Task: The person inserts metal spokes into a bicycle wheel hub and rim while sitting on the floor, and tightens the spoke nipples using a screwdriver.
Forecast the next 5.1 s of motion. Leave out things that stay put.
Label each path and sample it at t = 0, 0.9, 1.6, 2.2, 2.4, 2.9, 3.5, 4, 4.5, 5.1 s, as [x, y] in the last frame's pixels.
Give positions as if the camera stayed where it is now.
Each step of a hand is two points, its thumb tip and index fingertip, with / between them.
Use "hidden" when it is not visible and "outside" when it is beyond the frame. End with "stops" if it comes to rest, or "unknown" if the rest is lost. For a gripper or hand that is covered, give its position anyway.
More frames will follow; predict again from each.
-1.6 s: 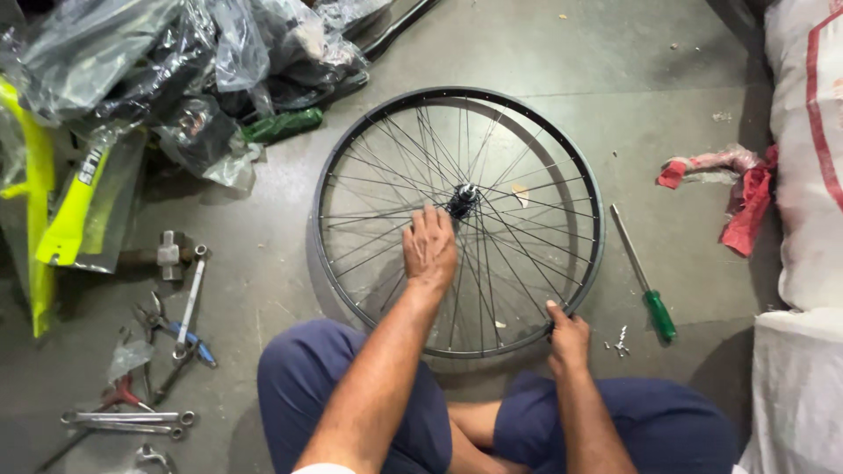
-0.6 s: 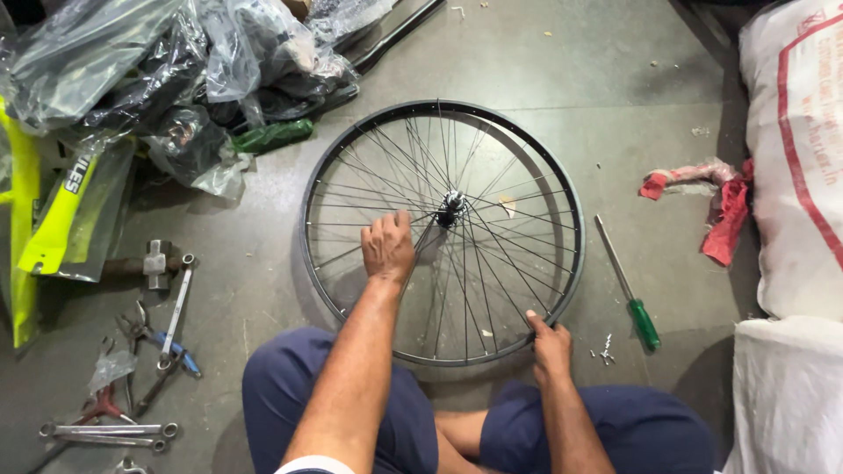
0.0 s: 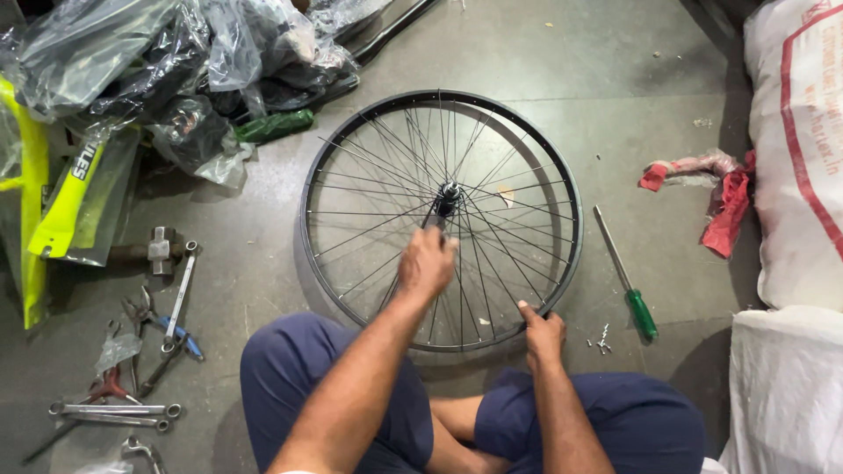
black spoked bicycle wheel: [441, 217] [443, 218] [447, 212] [448, 213] [451, 212] [439, 209] [434, 204] [437, 205] [437, 205] [429, 205]
left hand: [451, 239]/[437, 241] [485, 259]/[465, 248] [473, 281]/[457, 276] [457, 276]/[449, 263] [494, 301]/[487, 304] [514, 320]/[494, 318] [525, 307]/[506, 304] [522, 301]/[506, 300] [521, 300]/[504, 299] [505, 314]/[486, 298]
right hand: [522, 306]/[530, 311] [525, 308]/[534, 311] [528, 306]/[538, 313] [528, 305]/[536, 310] [532, 304]/[538, 308] [531, 299]/[529, 313] [551, 339]/[552, 332] [532, 337]/[537, 330] [527, 330]/[531, 326] [513, 334]/[519, 325]

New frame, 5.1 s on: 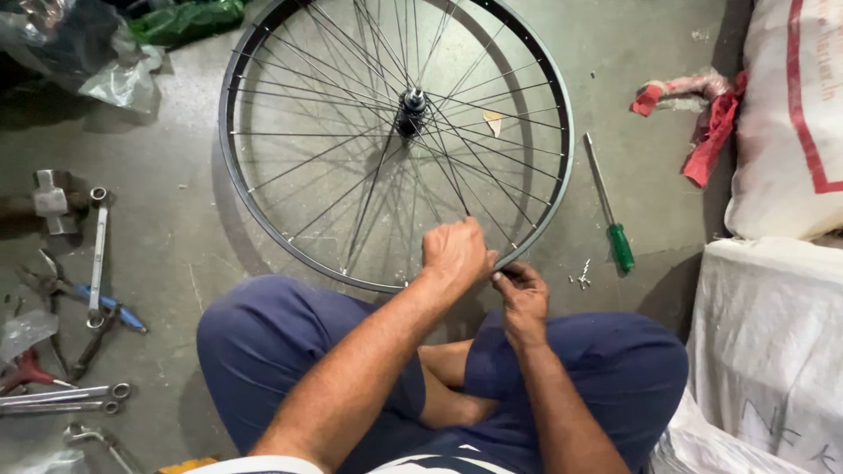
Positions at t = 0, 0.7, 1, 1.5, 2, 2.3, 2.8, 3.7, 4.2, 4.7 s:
left hand: [492, 257]/[469, 240] [499, 273]/[503, 255] [499, 261]/[510, 244] [501, 268]/[513, 245] [506, 260]/[517, 243] [497, 258]/[510, 242] [495, 257]/[508, 245] [441, 253]/[430, 237] [474, 257]/[461, 249] [489, 244]/[478, 235]
right hand: [496, 275]/[501, 265] [499, 274]/[502, 267] [498, 275]/[500, 270] [499, 275]/[503, 270] [499, 279]/[505, 270] [509, 295]/[505, 266] [507, 283]/[505, 267] [498, 266]/[500, 259] [515, 282]/[515, 273] [508, 273]/[509, 268]

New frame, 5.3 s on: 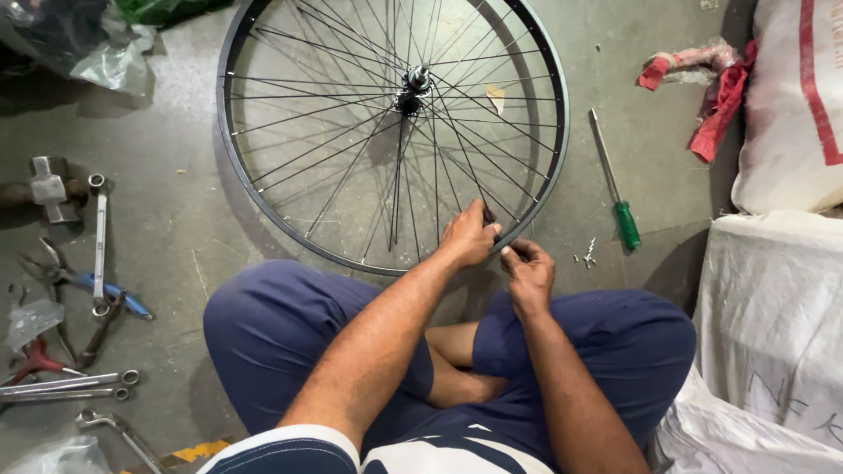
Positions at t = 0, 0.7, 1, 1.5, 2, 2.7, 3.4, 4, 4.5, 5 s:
black spoked bicycle wheel: [395, 112] [398, 113] [393, 111] [396, 113] [387, 111] [415, 110] [405, 108] stops
bunch of small silver spoke nipples: [587, 257] [587, 257] [587, 257] [587, 257] [587, 257] [591, 257] [595, 258] [593, 253] [590, 252] [600, 244]
left hand: [497, 226]/[487, 217] [502, 234]/[490, 218] [502, 232]/[487, 211] [500, 236]/[488, 214] [492, 234]/[477, 216] [510, 228]/[496, 216] [505, 230]/[499, 234] stops
right hand: [504, 247]/[506, 242] [504, 251]/[507, 244] [501, 252]/[505, 244] [499, 256]/[505, 244] [632, 241]/[640, 224] [579, 254]/[586, 218] [601, 262]/[598, 247] [604, 252]/[608, 248] [606, 252]/[610, 250] [605, 242]/[608, 233]

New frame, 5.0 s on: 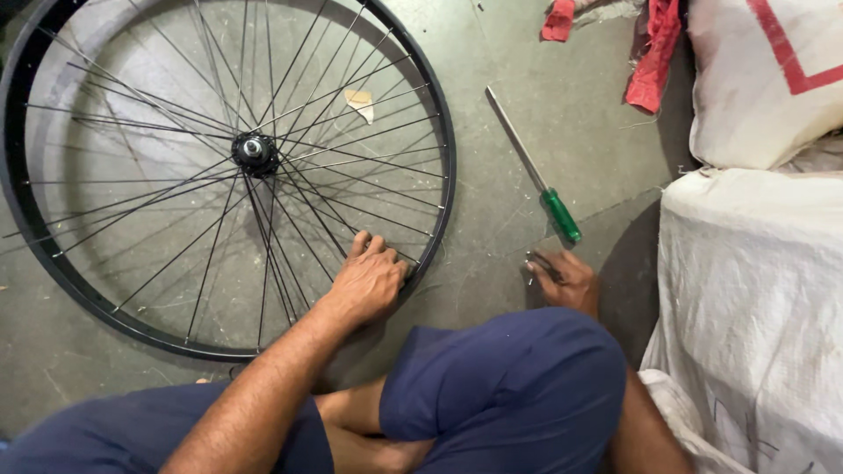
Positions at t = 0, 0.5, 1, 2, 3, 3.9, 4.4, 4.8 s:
black spoked bicycle wheel: [230, 158] [230, 158] [225, 154] [242, 156] [277, 144] [266, 139] [280, 140] [279, 136]
left hand: [397, 277]/[398, 275] [397, 275]/[400, 276] [397, 274]/[397, 275] [395, 266]/[399, 265] [406, 265]/[402, 258] [282, 184]/[255, 166] [266, 176]/[262, 176] [293, 171]/[312, 176]
right hand: [534, 266]/[538, 254] [537, 261]/[542, 260] [542, 267]/[546, 260] [541, 283]/[547, 280] [434, 249]/[430, 249] [439, 233]/[434, 231] stops

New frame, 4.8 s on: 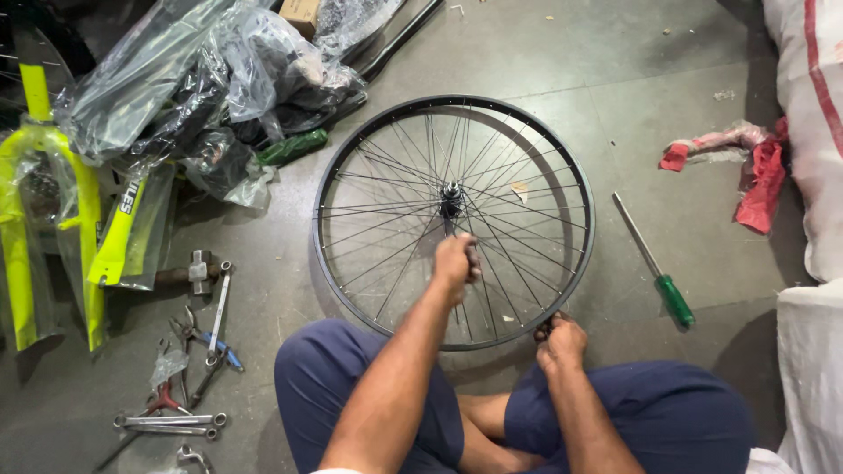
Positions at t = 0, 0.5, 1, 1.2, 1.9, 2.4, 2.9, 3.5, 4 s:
black spoked bicycle wheel: [454, 219] [460, 221] [442, 222] stops
left hand: [466, 237]/[475, 244] [503, 311]/[490, 311] [529, 308]/[517, 305] [534, 307]/[520, 303] [532, 308]/[521, 309] [532, 309]/[523, 313] [527, 331]/[537, 316] [536, 326]/[548, 313] [533, 321]/[546, 312]
right hand: [554, 316]/[553, 311] [563, 310]/[561, 310] [550, 345]/[551, 344] [546, 346]/[551, 342] [551, 337]/[558, 335] [550, 340]/[557, 332] [546, 343]/[553, 335] [546, 349]/[552, 338] [554, 354]/[556, 339]

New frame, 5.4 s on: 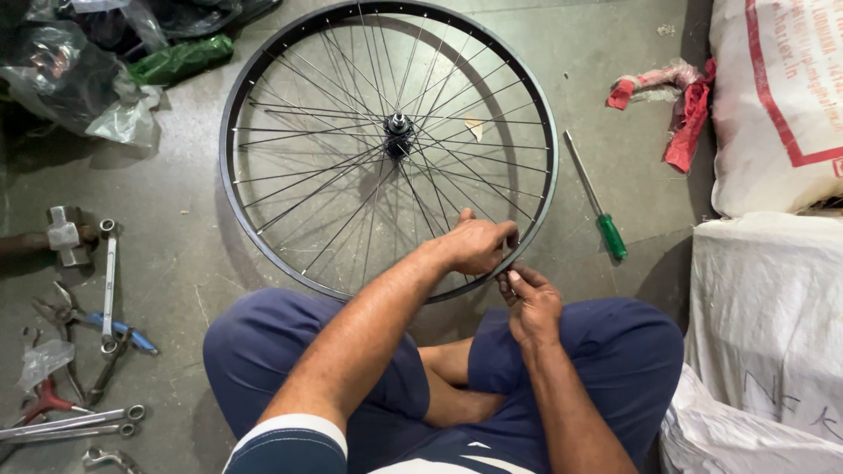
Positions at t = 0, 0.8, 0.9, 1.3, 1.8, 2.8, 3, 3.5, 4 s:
left hand: [496, 253]/[510, 246] [472, 262]/[459, 261] [476, 256]/[461, 254] [487, 248]/[472, 237] [486, 247]/[470, 234] [491, 254]/[467, 233] [491, 256]/[473, 232] [487, 265]/[497, 251] [487, 259]/[500, 246]
right hand: [513, 274]/[513, 266] [514, 263]/[517, 258] [511, 269]/[513, 262] [501, 276]/[503, 276] [493, 274]/[499, 266] stops

